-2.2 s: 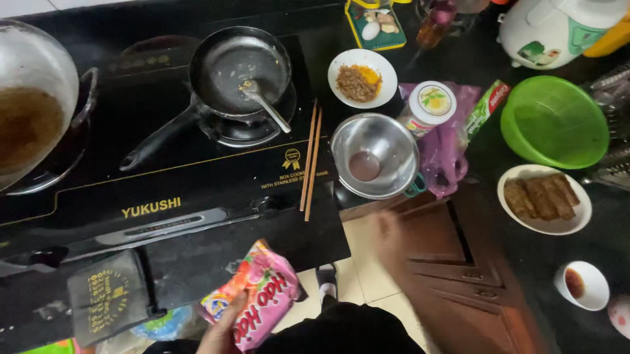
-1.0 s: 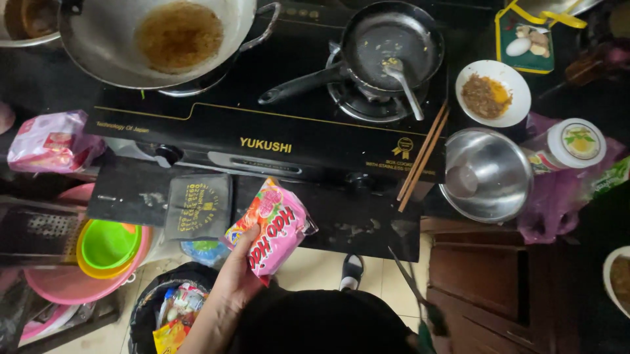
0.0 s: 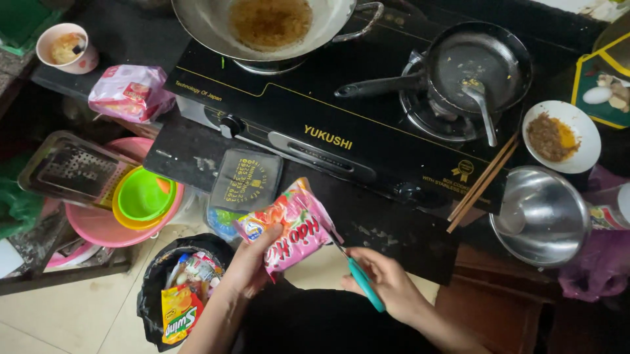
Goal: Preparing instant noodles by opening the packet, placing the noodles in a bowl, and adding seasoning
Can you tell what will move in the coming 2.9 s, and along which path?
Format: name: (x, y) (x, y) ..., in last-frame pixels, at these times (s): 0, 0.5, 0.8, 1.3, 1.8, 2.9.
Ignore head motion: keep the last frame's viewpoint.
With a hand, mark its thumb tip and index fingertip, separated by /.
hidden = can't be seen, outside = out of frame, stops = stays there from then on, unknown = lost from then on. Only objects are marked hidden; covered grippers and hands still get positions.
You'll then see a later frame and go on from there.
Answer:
pink Hao Hao noodle packet: (287, 226) (297, 235) (294, 240) (271, 229) (275, 246) (328, 245)
teal-handled scissors: (351, 264) (339, 248) (335, 240) (338, 209) (339, 192) (339, 192)
dry noodle block: hidden hidden hidden hidden (290, 252) (330, 242)
left hand: (279, 226)/(284, 220) (293, 233)/(301, 228) (291, 232)/(296, 229) (267, 215)/(281, 223) (254, 243)/(284, 226) (306, 206)/(320, 209)
right hand: (342, 282)/(342, 258) (330, 263)/(340, 258) (329, 257)/(334, 241) (338, 235)/(349, 205) (328, 217)/(327, 205) (357, 237)/(349, 232)

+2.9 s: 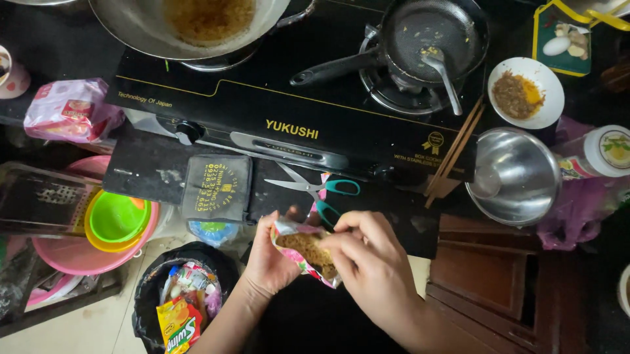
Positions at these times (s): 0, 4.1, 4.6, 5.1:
pink Hao Hao noodle packet: (305, 252) (482, 177) (239, 240) (195, 187)
small steel mixing bowl: (513, 177) hidden hidden (331, 210)
dry noodle block: (307, 248) (545, 204) (426, 206) (329, 207)
left hand: (279, 212)/(294, 212) (451, 196)/(446, 189) (230, 266)/(235, 268) (186, 215)/(194, 214)

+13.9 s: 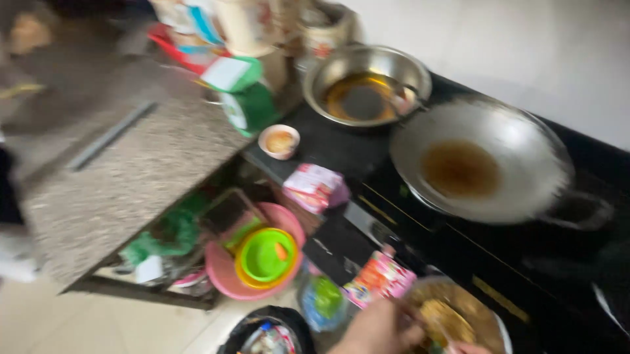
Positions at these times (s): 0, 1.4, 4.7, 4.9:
teal-handled scissors: hidden outside (501, 326) outside
clear and green seasoning oil sachet: hidden hidden outside (435, 328)
left hand: (418, 332)/(421, 326) (351, 334)/(348, 335) outside/(501, 336) (427, 337)/(431, 345)
right hand: (454, 348)/(452, 345) outside (463, 345)/(479, 314) outside/(497, 343)

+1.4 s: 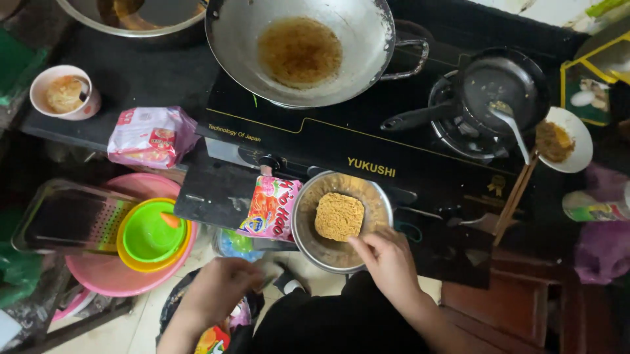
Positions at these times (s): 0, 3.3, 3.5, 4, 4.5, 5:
teal-handled scissors: (406, 230) (374, 196) (386, 215) (395, 258) (396, 261) (407, 256)
white seasoning sachet: hidden hidden (332, 274) (331, 271) (342, 278) (346, 272)
clear and green seasoning oil sachet: hidden (359, 240) (324, 227) (327, 226) (344, 238) (352, 232)
left hand: (254, 276)/(254, 276) (352, 254)/(372, 210) (320, 240)/(326, 243) (325, 239)/(326, 230) (337, 245)/(343, 236) (343, 239)/(349, 233)
right hand: (352, 245)/(358, 241) (353, 224)/(358, 192) (377, 240)/(376, 208) (401, 285)/(386, 245) (401, 282)/(387, 243) (406, 275)/(397, 242)

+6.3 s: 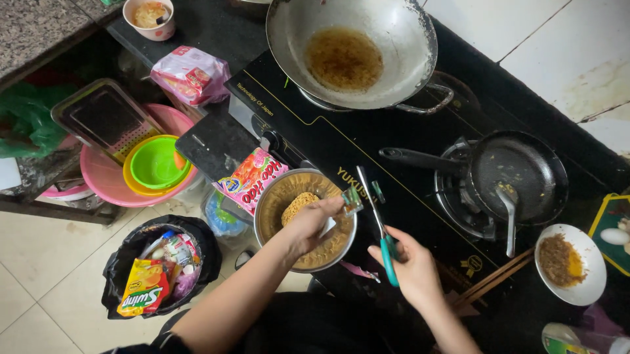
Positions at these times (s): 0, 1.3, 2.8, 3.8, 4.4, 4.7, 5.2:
pink Hao Hao noodle packet: (251, 179) (251, 179) (253, 185) (253, 199) (243, 192) (240, 191) (230, 189)
teal-handled scissors: (382, 234) (381, 273) (358, 243) (358, 243) (358, 243) (358, 243) hidden
small green sachet strip: (378, 192) (378, 192) (378, 192) (378, 192) (380, 191) (383, 192) (329, 200)
left hand: (341, 200)/(345, 202) (286, 193)/(278, 193) (251, 194)/(235, 177) (236, 209)/(231, 181) (221, 198)/(217, 174) (220, 195)/(216, 174) (212, 192)/(207, 171)
right hand: (371, 252)/(383, 228) (386, 312)/(393, 278) (359, 276)/(358, 275) (277, 209)/(274, 183) (381, 200)/(393, 203) (381, 201)/(389, 205) (309, 193)/(314, 197)

